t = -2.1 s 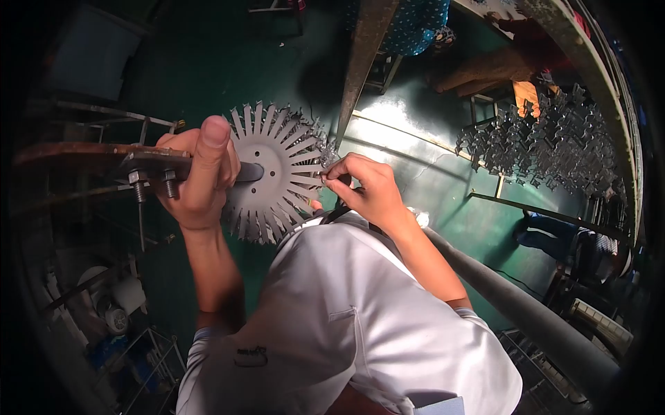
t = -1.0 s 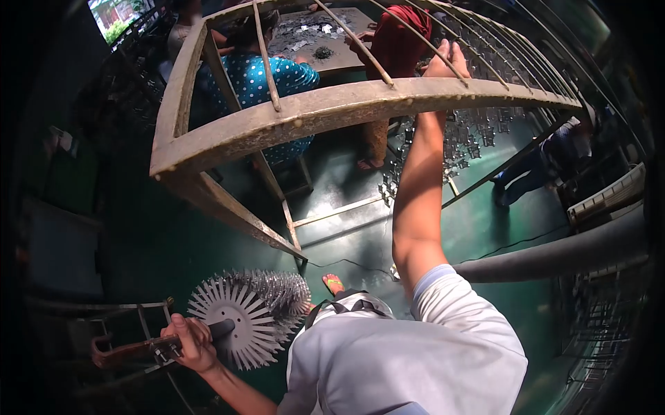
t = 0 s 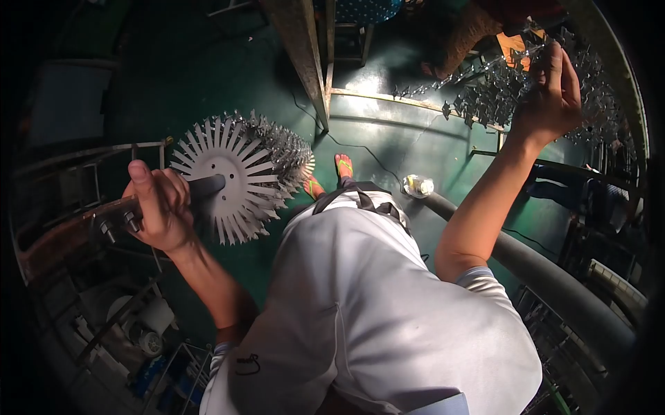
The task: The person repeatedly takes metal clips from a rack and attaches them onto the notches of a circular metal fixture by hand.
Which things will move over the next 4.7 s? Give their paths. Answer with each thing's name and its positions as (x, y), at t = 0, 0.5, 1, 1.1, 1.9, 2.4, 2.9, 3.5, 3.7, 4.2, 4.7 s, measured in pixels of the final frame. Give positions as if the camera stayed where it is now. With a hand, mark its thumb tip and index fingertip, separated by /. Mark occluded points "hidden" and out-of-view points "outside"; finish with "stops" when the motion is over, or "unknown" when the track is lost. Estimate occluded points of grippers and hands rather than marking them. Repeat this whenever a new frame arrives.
circular notched metal fixture with hook: (220, 183) (204, 189) (205, 189) (206, 190) (220, 190) (220, 196) (215, 196) (214, 190) (210, 187) (192, 197) (190, 199)
string of metal clips: (488, 71) (358, 143) (288, 169) (285, 171) (295, 182) hidden hidden hidden hidden hidden hidden
string of metal clips: hidden hidden hidden hidden hidden hidden (604, 50) (514, 69) (458, 83) (347, 148) (291, 185)
right hand: (553, 50)/(554, 45) (390, 124)/(389, 114) (303, 171)/(296, 165) (299, 174)/(291, 168) (293, 182)/(294, 171) (595, 52)/(608, 58) unknown

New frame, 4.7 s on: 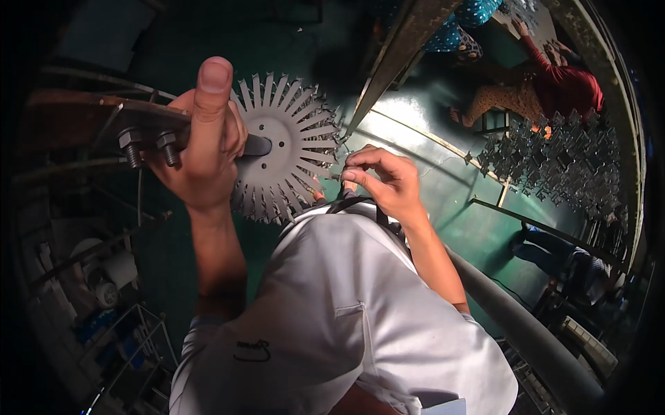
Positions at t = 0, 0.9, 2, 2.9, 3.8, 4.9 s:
circular notched metal fixture with hook: (266, 146) (264, 149) (295, 157) (297, 155) (293, 159) (295, 153)
left hand: (218, 64)/(215, 143) (221, 69)/(213, 146) (196, 75)/(211, 144) (196, 72)/(213, 144) (200, 73)/(213, 145) (201, 69)/(212, 143)
right hand: (351, 173)/(351, 164) (338, 174)/(353, 167) (626, 163)/(634, 173) (634, 148)/(642, 163) unknown

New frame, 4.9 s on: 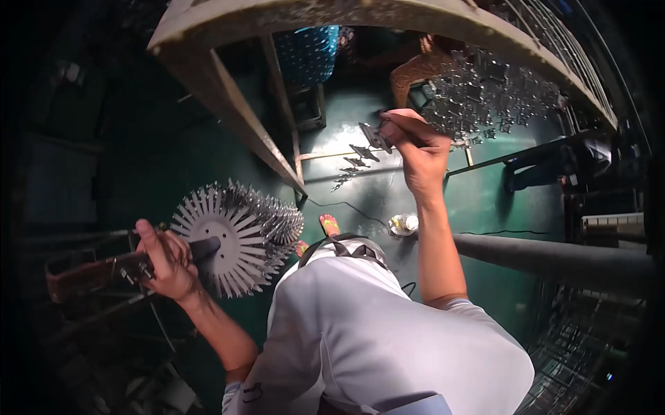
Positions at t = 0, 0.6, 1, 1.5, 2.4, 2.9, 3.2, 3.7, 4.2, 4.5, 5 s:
circular notched metal fixture with hook: (215, 245) (196, 256) (197, 256) (197, 259) (205, 250) (217, 255) (219, 255) (216, 255) stops
string of metal clips: (364, 154) (277, 246) (271, 245) (269, 248) (272, 248) hidden hidden hidden hidden hidden hidden
right hand: (384, 130)/(385, 118) (290, 237)/(283, 231) (277, 245)/(275, 240) (276, 247)/(274, 242) (276, 255)/(279, 247) (513, 50)/(522, 49) (533, 30)/(538, 34) (536, 24)/(533, 30) (535, 19)/(533, 26) (534, 20)/(535, 28) (532, 18)/(536, 21)

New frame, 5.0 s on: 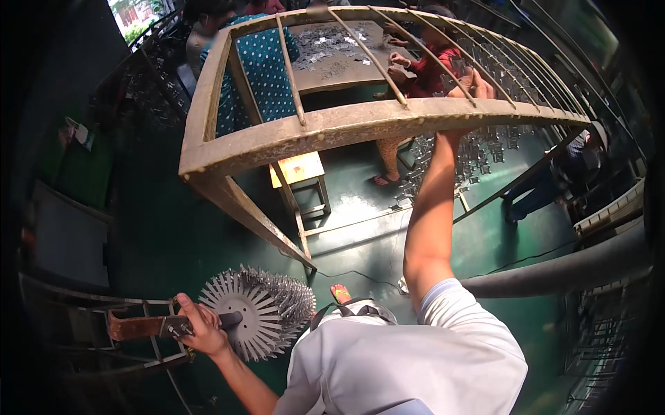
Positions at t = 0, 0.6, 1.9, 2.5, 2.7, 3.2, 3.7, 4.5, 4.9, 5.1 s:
circular notched metal fixture with hook: (237, 317) (223, 318) (223, 327) (240, 318) (241, 319) (241, 317) (246, 312) (259, 312) (261, 311) (253, 312)
string of metal clips: (451, 83) (360, 219) (282, 314) hidden hidden hidden hidden hidden hidden hidden
left hand: (178, 297)/(201, 323) (171, 299)/(199, 325) (174, 298)/(201, 327) (172, 298)/(200, 324) (173, 299)/(201, 324) (175, 298)/(200, 320) (180, 290)/(204, 314) (192, 290)/(210, 311) (198, 292)/(216, 308) (196, 295)/(220, 320)
right hand: (467, 70)/(471, 71) (393, 183)/(384, 179) (287, 316)/(285, 312) (372, 195)/(377, 185) (462, 108)/(471, 101) (479, 62)/(487, 63) (475, 62)/(479, 63) (523, 104)/(520, 95) (519, 112)/(520, 101) (517, 125)/(517, 117)

